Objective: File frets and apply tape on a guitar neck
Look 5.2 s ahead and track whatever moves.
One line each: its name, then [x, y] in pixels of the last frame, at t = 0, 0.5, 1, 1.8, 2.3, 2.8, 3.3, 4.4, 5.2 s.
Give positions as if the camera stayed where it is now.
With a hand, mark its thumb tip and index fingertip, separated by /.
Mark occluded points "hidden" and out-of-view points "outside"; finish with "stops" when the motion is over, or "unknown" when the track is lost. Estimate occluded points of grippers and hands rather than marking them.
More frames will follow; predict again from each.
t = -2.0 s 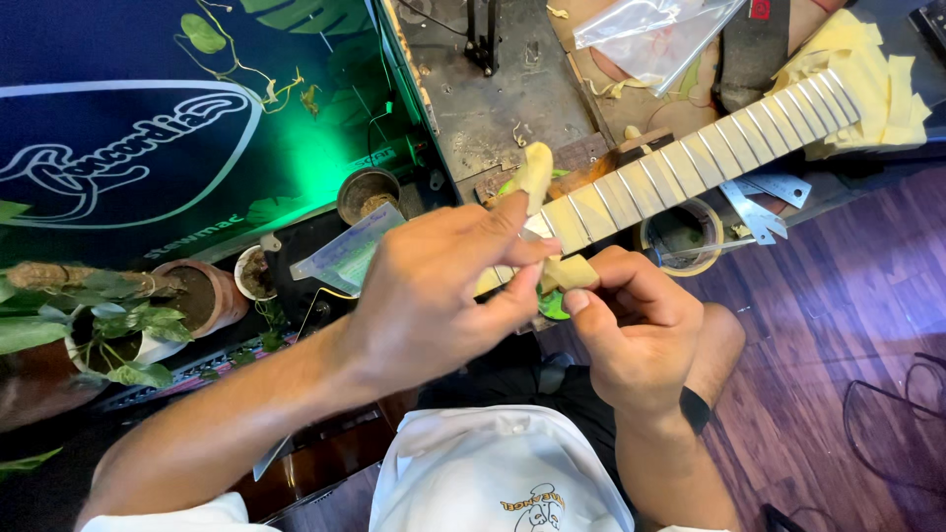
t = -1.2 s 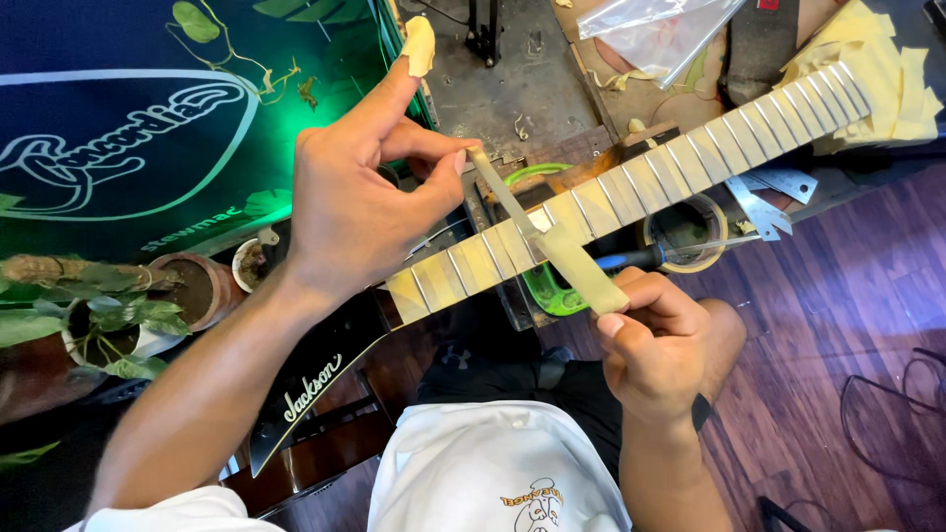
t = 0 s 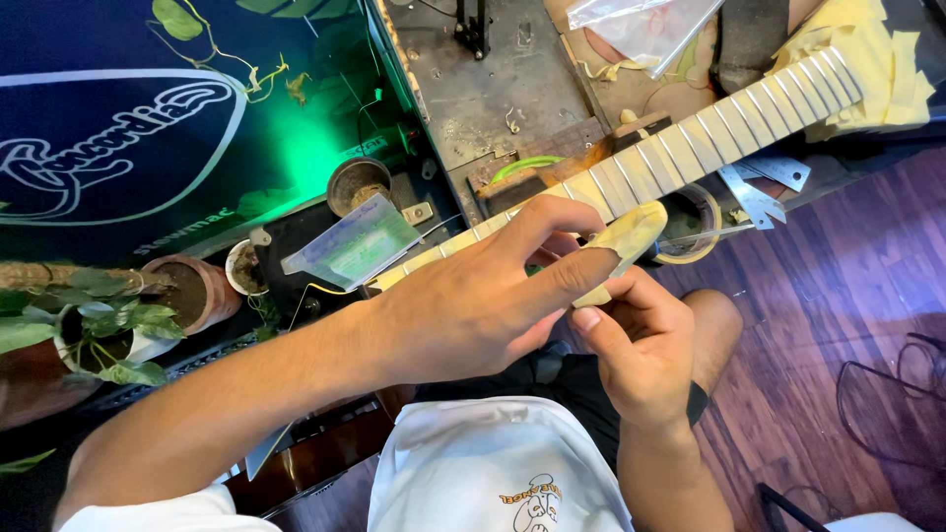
wide piece of masking tape: [591, 296] [583, 292] [596, 309] [579, 289] [580, 293] [560, 254] [538, 228] stops
narrow strip of masking tape: [532, 218] [571, 238] [525, 186] [600, 191] [573, 162] [549, 137] hidden hidden [507, 108]
left hand: [557, 306]/[619, 252] [556, 298]/[569, 170] [537, 210]/[522, 96] [567, 319]/[613, 252] [548, 267]/[590, 213] [532, 231]/[572, 164] [512, 194]/[550, 117] [506, 193]/[538, 126] [502, 193]/[532, 122]
right hand: [584, 310]/[585, 306] [579, 312]/[577, 292] [596, 332]/[596, 333] [577, 304]/[571, 305] [546, 298]/[562, 282] [566, 272]/[581, 252] [551, 256]/[564, 240] [542, 261]/[563, 240] [542, 262]/[563, 241]

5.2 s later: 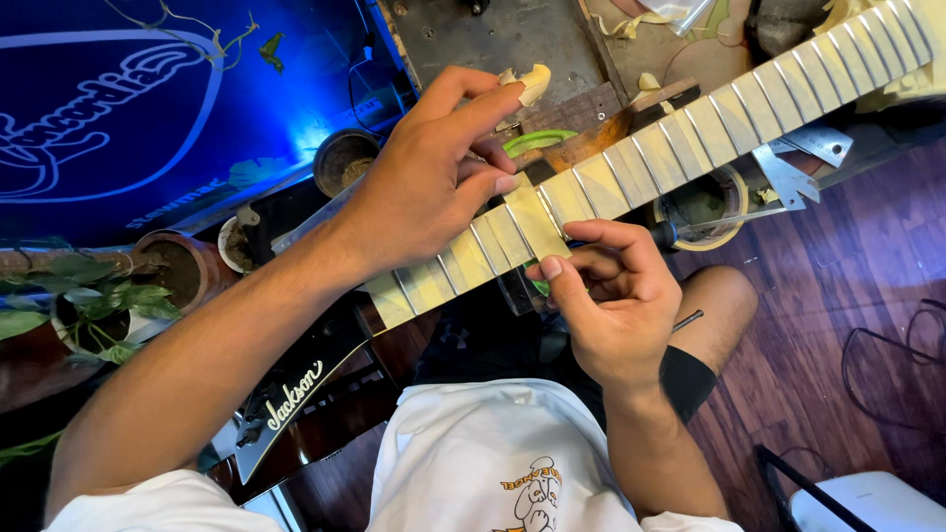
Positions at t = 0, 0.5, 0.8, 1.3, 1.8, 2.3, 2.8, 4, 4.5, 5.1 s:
narrow strip of masking tape: [507, 77] [506, 74] [507, 73] [506, 74] [506, 72] [508, 72] [507, 72] [479, 78] [469, 136] [471, 132]
Jackson guitar neck: [616, 179] [616, 179] [616, 179] [616, 179] [616, 179] [616, 179] [616, 179] [616, 179] [602, 177] [594, 184]
left hand: [503, 178]/[536, 95] [503, 176]/[537, 91] [504, 176]/[536, 94] [505, 176]/[533, 89] [504, 175]/[532, 88] [506, 175]/[535, 87] [506, 176]/[533, 86] [494, 203]/[502, 109] [498, 299]/[492, 164] [501, 289]/[495, 160]
right hand: [548, 256]/[571, 232] [548, 257]/[572, 233] [548, 256]/[571, 232] [547, 257]/[570, 233] [546, 259]/[572, 233] [546, 259]/[573, 235] [546, 259]/[571, 233] [583, 263]/[585, 235] [670, 251]/[596, 133] [677, 213]/[604, 87]

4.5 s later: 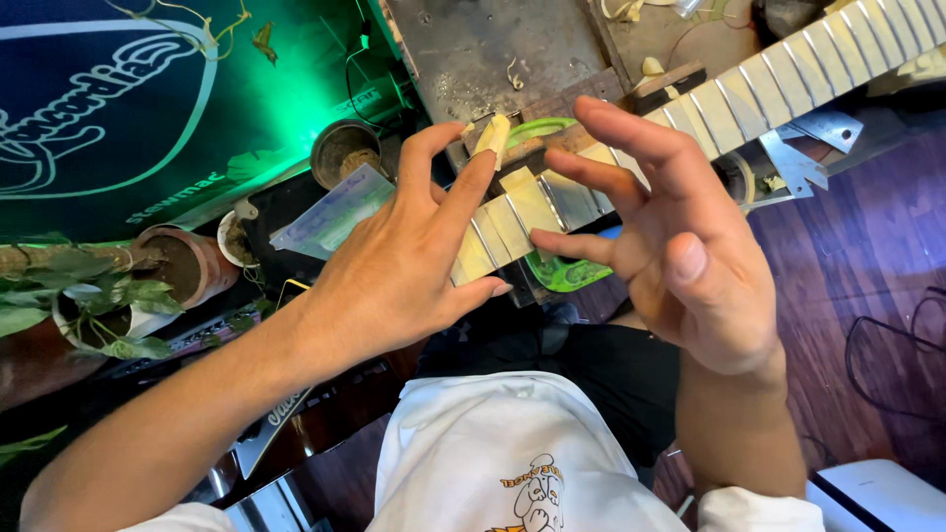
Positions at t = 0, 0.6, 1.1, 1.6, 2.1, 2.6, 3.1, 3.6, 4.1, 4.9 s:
wide piece of masking tape: [532, 208] [531, 207] [534, 221] [547, 198] [559, 177] stops
narrow strip of masking tape: [469, 129] [471, 125] [463, 121] [473, 117] [445, 102] [445, 101] [527, 203] [549, 256] [519, 209] [532, 196]
Jackson guitar neck: [606, 170] [598, 177] [665, 137] [659, 147] [607, 159] [621, 148] stops
left hand: [500, 295]/[492, 157] [503, 285]/[496, 153] [504, 287]/[492, 153] [486, 282]/[509, 146] [482, 266]/[481, 117] [482, 257]/[477, 125] [496, 276]/[488, 146] [535, 233]/[531, 199] [511, 174]/[516, 129] [521, 141]/[524, 99]
right hand: [679, 250]/[600, 125] [686, 210]/[609, 76] [556, 244]/[520, 198] [568, 231]/[514, 193] [608, 249]/[580, 137] [592, 257]/[593, 184] [594, 267]/[606, 206] [564, 278]/[565, 283] [537, 240]/[530, 257] [549, 221]/[536, 250]

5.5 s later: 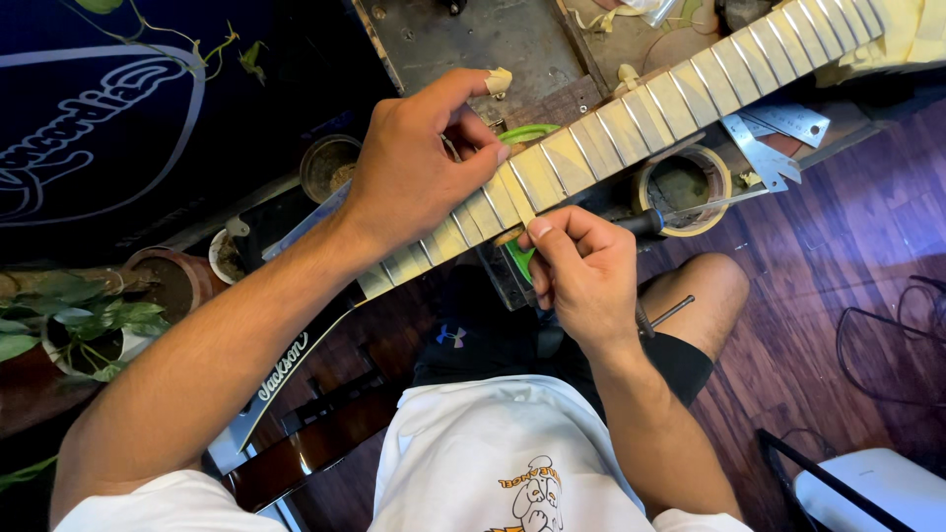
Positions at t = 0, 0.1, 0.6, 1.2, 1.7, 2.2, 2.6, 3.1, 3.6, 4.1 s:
Jackson guitar neck: [597, 146] [597, 146] [597, 146] [597, 146] [597, 146] [597, 146] [567, 154] [646, 111] [555, 147] [595, 147]
left hand: [506, 145]/[505, 90] [505, 144]/[504, 85] [500, 145]/[506, 76] [502, 148]/[507, 75] [504, 145]/[509, 75] [487, 166]/[449, 68] [447, 308]/[420, 174] [407, 281]/[410, 162] [400, 272]/[400, 140] [406, 277]/[411, 164]
right hand: [538, 216]/[526, 248] [538, 216]/[526, 248] [538, 216]/[526, 248] [539, 216]/[527, 250] [540, 218]/[525, 248] [556, 226]/[568, 261] [536, 202]/[518, 185] [546, 216]/[500, 156] [585, 184]/[494, 115] [577, 276]/[518, 193]

